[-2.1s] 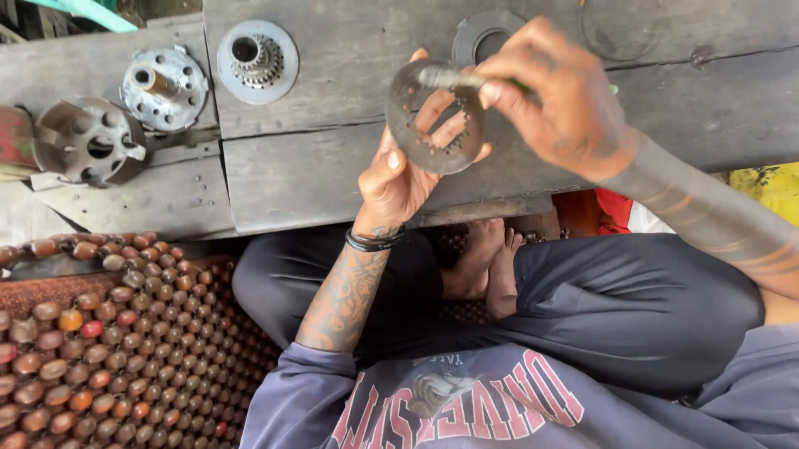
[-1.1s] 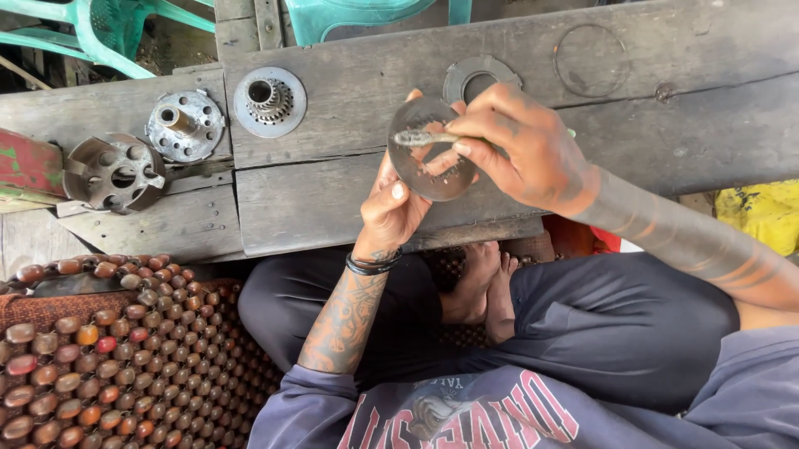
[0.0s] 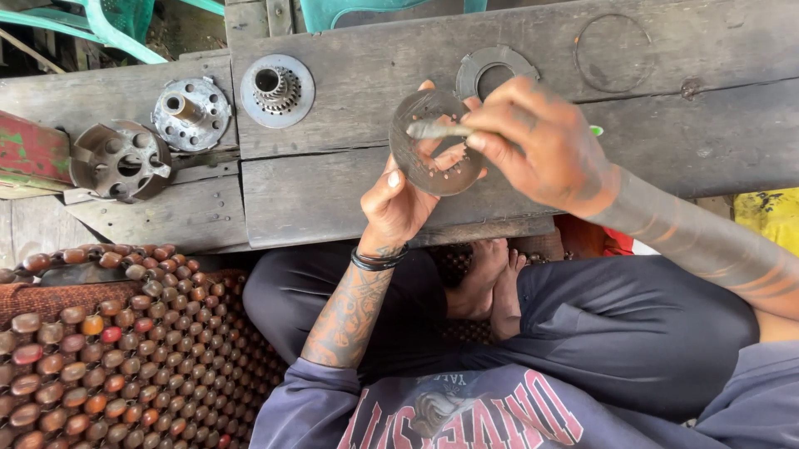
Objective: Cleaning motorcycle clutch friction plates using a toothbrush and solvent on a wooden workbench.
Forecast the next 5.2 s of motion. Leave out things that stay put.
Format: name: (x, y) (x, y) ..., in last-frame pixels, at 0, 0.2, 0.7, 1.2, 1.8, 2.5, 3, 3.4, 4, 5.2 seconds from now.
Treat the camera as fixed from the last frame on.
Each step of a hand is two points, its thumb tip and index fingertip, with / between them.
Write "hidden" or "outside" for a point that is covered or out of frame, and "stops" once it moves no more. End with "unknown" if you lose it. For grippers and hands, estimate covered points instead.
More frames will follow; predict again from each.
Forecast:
green toothbrush: (467, 130) (493, 108) (467, 125) (464, 135) (481, 133) (478, 131) (483, 135) (489, 115) (476, 128) (486, 134)
left hand: (402, 175)/(421, 91) (402, 175)/(422, 95) (403, 174)/(423, 89) (402, 171)/(418, 91) (405, 173)/(418, 91) (402, 178)/(421, 90) (408, 180)/(428, 92) (400, 179)/(433, 92) stops

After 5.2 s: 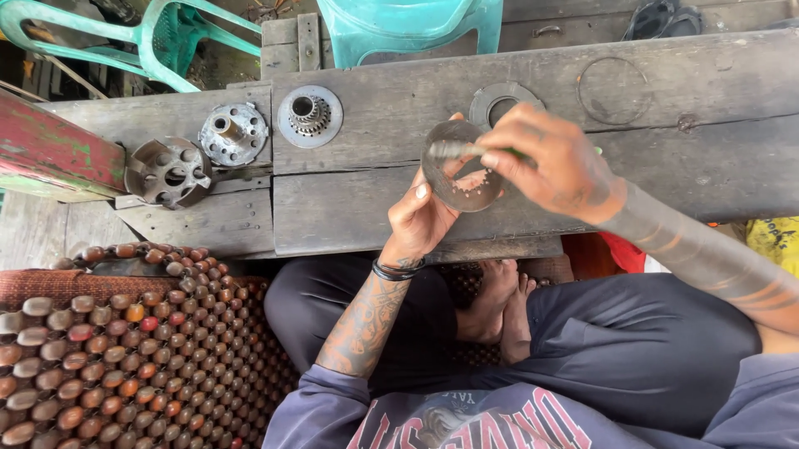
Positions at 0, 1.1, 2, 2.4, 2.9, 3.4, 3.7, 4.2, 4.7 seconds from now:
toothed steel clutch plate: (462, 166) (460, 161) (459, 163) (467, 169) (468, 167) (464, 165) (447, 155) (437, 151) (432, 150)
green toothbrush: (494, 152) (489, 151) (502, 137) (486, 147) (498, 130) (533, 109) (542, 107) (480, 107) (459, 150)
left hand: (424, 186)/(452, 121) (421, 180)/(450, 122) (425, 181)/(455, 124) (431, 196)/(455, 124) (437, 194)/(461, 123) (435, 195)/(456, 114) (415, 187)/(437, 105) (419, 194)/(415, 102) (418, 189)/(407, 105)
right hand: (490, 150)/(480, 149) (485, 155)/(478, 151) (495, 143)/(482, 139) (487, 144)/(476, 139) (496, 140)/(487, 128) (538, 84)/(523, 82) (532, 112)/(521, 118) (506, 138)/(479, 130) (496, 162)/(459, 127)

